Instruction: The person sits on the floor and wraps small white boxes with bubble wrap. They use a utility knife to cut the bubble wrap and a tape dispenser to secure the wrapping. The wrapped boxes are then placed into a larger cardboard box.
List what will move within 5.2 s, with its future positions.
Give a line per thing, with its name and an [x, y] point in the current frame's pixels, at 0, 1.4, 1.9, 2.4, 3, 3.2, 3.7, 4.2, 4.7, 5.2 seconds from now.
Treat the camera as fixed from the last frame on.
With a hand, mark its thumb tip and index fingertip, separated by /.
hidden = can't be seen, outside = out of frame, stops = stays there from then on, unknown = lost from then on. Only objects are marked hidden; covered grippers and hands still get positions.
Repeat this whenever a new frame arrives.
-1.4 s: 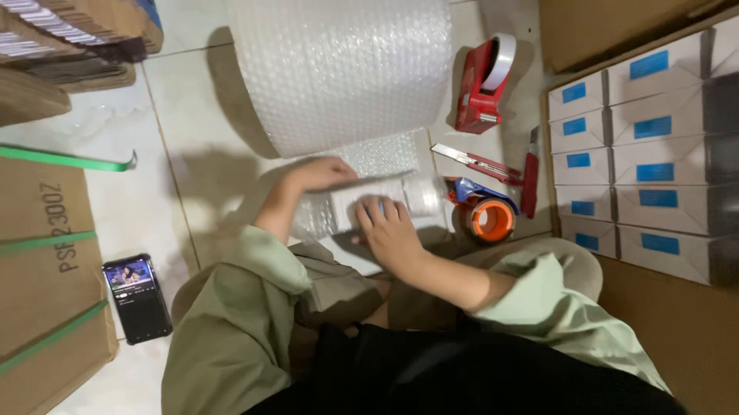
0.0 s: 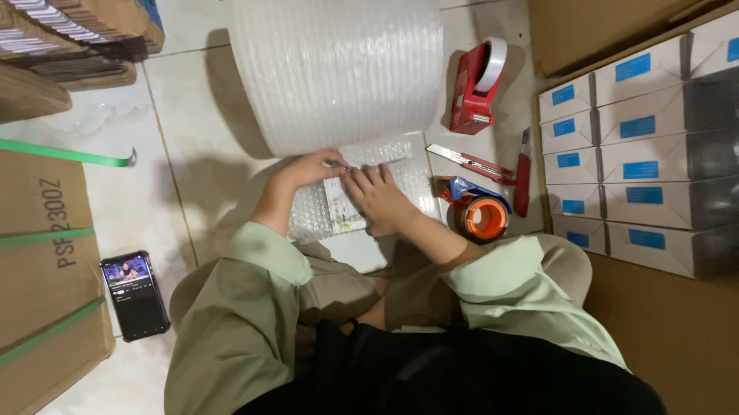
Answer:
small white box in bubble wrap: [360, 199] [367, 200] [357, 181] [354, 182] [348, 194] [354, 191] [359, 192] [360, 191] [355, 196] [349, 193]
large bubble wrap roll: [337, 69] [337, 69] [337, 69] [337, 69] [337, 69] [337, 69] [337, 69] [337, 69] [337, 69] [316, 27]
red utility knife with extended blade: [473, 165] [473, 165] [473, 165] [473, 165] [473, 165] [473, 165] [468, 162] [411, 159] [344, 121] [361, 107]
left hand: [348, 174]/[349, 167] [344, 180]/[350, 177] [326, 136]/[338, 146] [335, 152]/[339, 156] [328, 167]/[334, 172] [334, 160]/[334, 173] [342, 160]/[331, 166] [343, 158]/[334, 165] [349, 163]/[338, 170] [340, 158]/[335, 159]
right hand: [369, 230]/[344, 174] [364, 233]/[360, 214] [341, 179]/[343, 155] [335, 177]/[336, 155] [345, 164]/[346, 136] [385, 150]/[385, 140] [471, 157]/[468, 144] [413, 175]/[419, 152] [348, 134]/[353, 116] [339, 106]/[345, 104]

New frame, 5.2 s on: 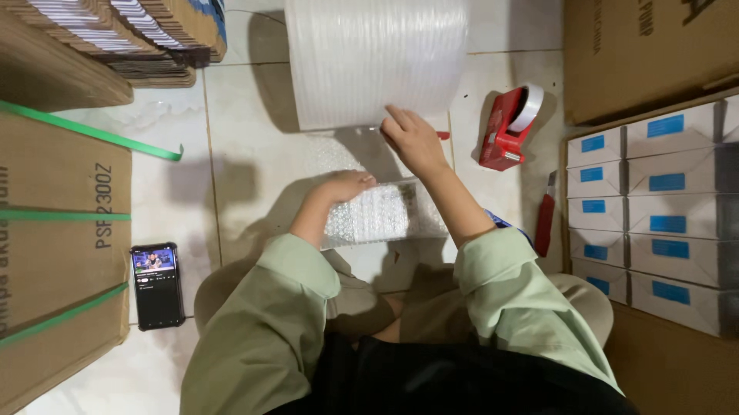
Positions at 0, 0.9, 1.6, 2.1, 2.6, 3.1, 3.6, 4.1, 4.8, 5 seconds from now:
small white box in bubble wrap: [379, 212] [374, 211] [377, 211] [388, 246] [387, 260] [387, 250] [390, 232] [383, 226] [386, 226] [380, 226]
large bubble wrap roll: [376, 58] [384, 60] [377, 57] [372, 66] [372, 82] stops
red utility knife with extended blade: [410, 133] [422, 146] [478, 188] stops
left hand: [376, 178]/[369, 178] [321, 166]/[323, 140] [335, 144]/[351, 126] [360, 176]/[366, 133] [369, 193]/[378, 158] [374, 214]/[376, 218] [381, 220]/[379, 220] [374, 243]/[381, 237] [382, 243]/[386, 226] [382, 234]/[385, 229]
right hand: [384, 130]/[390, 128] [406, 148]/[396, 148] [359, 200]/[360, 190] [367, 234]/[373, 229] [369, 248]/[377, 241] [379, 242]/[383, 231] [383, 242]/[382, 236] [389, 236]/[394, 231] [394, 238]/[393, 240] [398, 224]/[389, 212]

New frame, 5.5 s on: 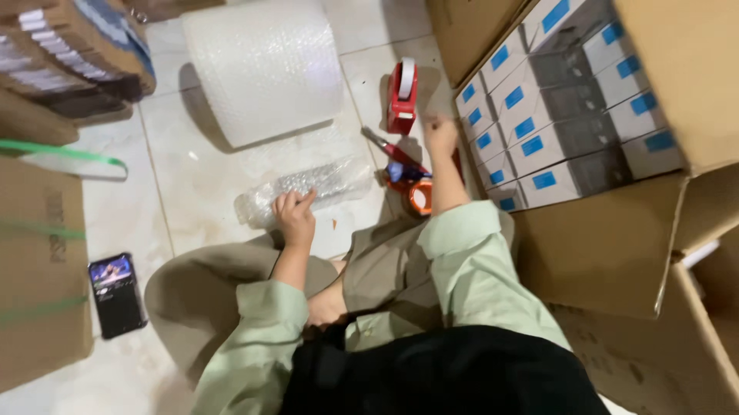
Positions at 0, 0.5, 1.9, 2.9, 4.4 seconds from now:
small white box in bubble wrap: [307, 190] [312, 186] [305, 191] [291, 195] [319, 198]
left hand: [304, 199]/[316, 193] [305, 198]/[318, 193] [310, 200]/[300, 204] [249, 218]/[227, 225] [331, 222]/[297, 182]
right hand: [427, 123]/[430, 119] [401, 108]/[406, 110] [305, 190]/[318, 197] [299, 212]/[286, 166] [330, 183]/[325, 189]

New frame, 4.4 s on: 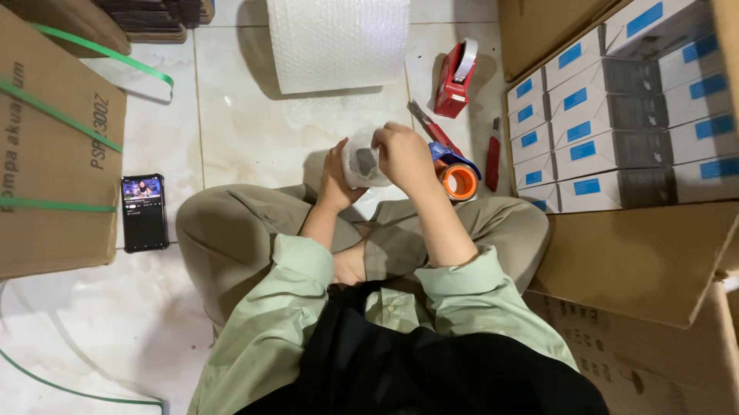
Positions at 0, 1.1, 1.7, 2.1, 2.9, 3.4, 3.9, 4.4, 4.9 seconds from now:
left hand: [369, 187]/[346, 139] [367, 172]/[346, 143] [360, 153]/[358, 144] [359, 158]/[360, 155] [371, 169]/[376, 158] [368, 167]/[376, 164] [368, 166]/[377, 164] [365, 165]/[376, 162] [363, 165]/[369, 170]
right hand: [383, 145]/[376, 149] [378, 164]/[382, 131] [368, 149]/[387, 129] [373, 155]/[379, 145] [427, 111]/[429, 114] [462, 92]/[463, 92] [454, 108]/[456, 110] [422, 109]/[422, 109] [368, 153]/[376, 165]

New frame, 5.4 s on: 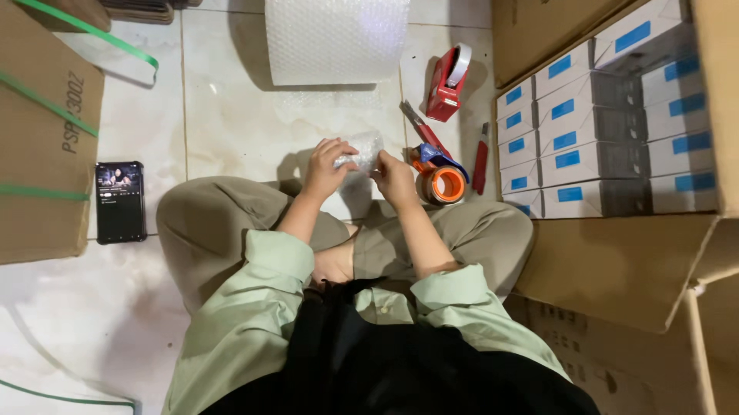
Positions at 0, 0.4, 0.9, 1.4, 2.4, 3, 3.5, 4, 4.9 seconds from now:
small white box in bubble wrap: [358, 156] [363, 172] [371, 171] [375, 177] [363, 179] [371, 172] [371, 176] [371, 177] [353, 149]
left hand: [362, 164]/[356, 154] [337, 152]/[338, 154] [359, 198]/[348, 141] [351, 202]/[351, 139] [356, 202]/[353, 143] [352, 199]/[348, 141] [353, 199]/[347, 141] [352, 197]/[346, 140] [350, 170]/[346, 145]
right hand: [368, 175]/[380, 170] [393, 144]/[384, 165] [395, 179]/[389, 127] [393, 147]/[394, 145] [370, 185]/[363, 171] [393, 159]/[398, 142] [397, 154]/[398, 140] [408, 153]/[409, 152] [363, 166]/[366, 141]

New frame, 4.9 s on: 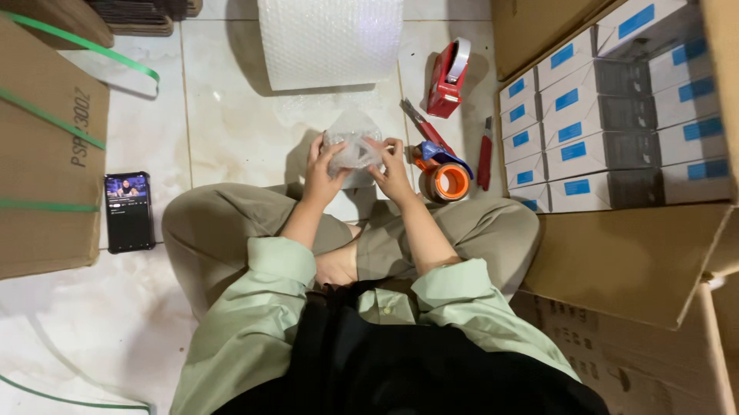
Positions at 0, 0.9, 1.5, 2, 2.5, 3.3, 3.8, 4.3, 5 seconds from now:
small white box in bubble wrap: [353, 148] [351, 162] [362, 165] [358, 160] [361, 154] [357, 155] [353, 161] [352, 159] [355, 164]
blue and orange tape dispenser: [445, 173] [445, 173] [445, 173] [445, 173] [445, 173] [445, 173] [445, 173] [447, 172] [426, 138]
left hand: [351, 168]/[345, 144] [349, 162]/[349, 146] [364, 167]/[360, 150] [348, 163]/[360, 159] [352, 157]/[366, 159] [351, 156]/[366, 158] [353, 157]/[358, 166] [350, 155]/[347, 146] [341, 145]/[353, 139]
right hand: [364, 164]/[366, 139] [353, 160]/[353, 140] [363, 159]/[369, 152] [416, 107]/[416, 103] [454, 88]/[455, 92] [428, 109]/[431, 109] [353, 147]/[361, 159] [389, 189]/[398, 174] [425, 150]/[441, 124]

